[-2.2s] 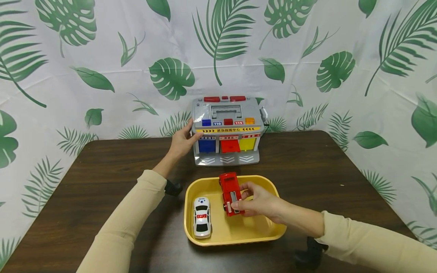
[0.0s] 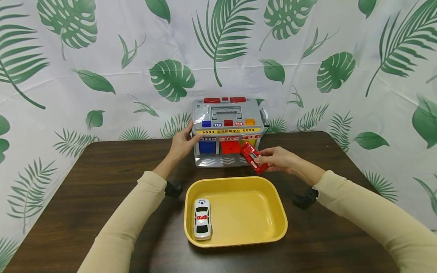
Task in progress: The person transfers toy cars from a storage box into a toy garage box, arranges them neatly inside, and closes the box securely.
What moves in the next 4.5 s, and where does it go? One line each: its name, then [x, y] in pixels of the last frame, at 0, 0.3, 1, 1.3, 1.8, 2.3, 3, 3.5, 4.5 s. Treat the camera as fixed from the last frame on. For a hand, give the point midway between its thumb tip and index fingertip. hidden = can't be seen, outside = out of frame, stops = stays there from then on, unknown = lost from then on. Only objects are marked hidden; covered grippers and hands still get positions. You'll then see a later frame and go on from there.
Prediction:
red toy fire truck: [254, 158] [248, 159] [236, 162] [235, 162] [235, 162] [233, 161] [232, 160] [231, 159] hidden
right hand: [259, 157] [253, 157] [239, 157] [237, 157] [237, 156] [237, 155] [237, 154] stops

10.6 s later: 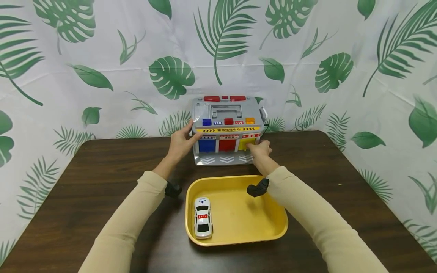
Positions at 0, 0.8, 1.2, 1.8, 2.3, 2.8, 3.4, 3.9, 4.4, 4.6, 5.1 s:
right hand: [255, 143] [274, 131] [263, 123] [230, 123] [215, 127] [211, 127] stops

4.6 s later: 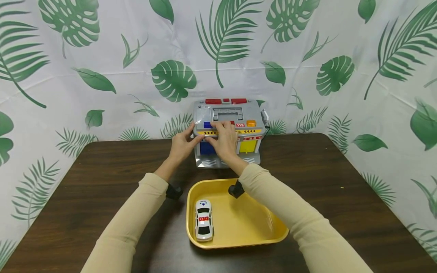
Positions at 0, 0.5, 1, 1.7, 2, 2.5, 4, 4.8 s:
right hand: [209, 130] [209, 130] [210, 130] [210, 130] [210, 129] [211, 129] [214, 176] [211, 214]

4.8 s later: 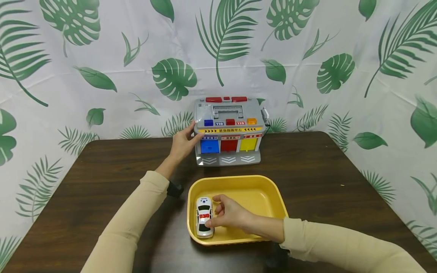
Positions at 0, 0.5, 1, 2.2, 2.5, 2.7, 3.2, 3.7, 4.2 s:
white toy police car: [204, 217] [204, 216] [204, 217] [205, 217] [205, 216] [204, 216] [205, 215] [206, 214] [210, 206]
right hand: [211, 212] [209, 212] [209, 213] [209, 212] [208, 211] [208, 210] [210, 209] [211, 208] [216, 201]

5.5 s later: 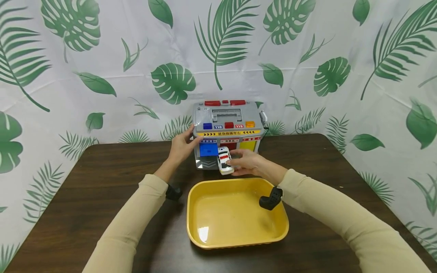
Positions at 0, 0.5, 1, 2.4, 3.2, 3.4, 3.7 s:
white toy police car: [225, 160] [214, 163] [210, 162] [209, 160] hidden hidden hidden
right hand: [230, 157] [220, 158] [216, 158] [217, 155] [220, 151] stops

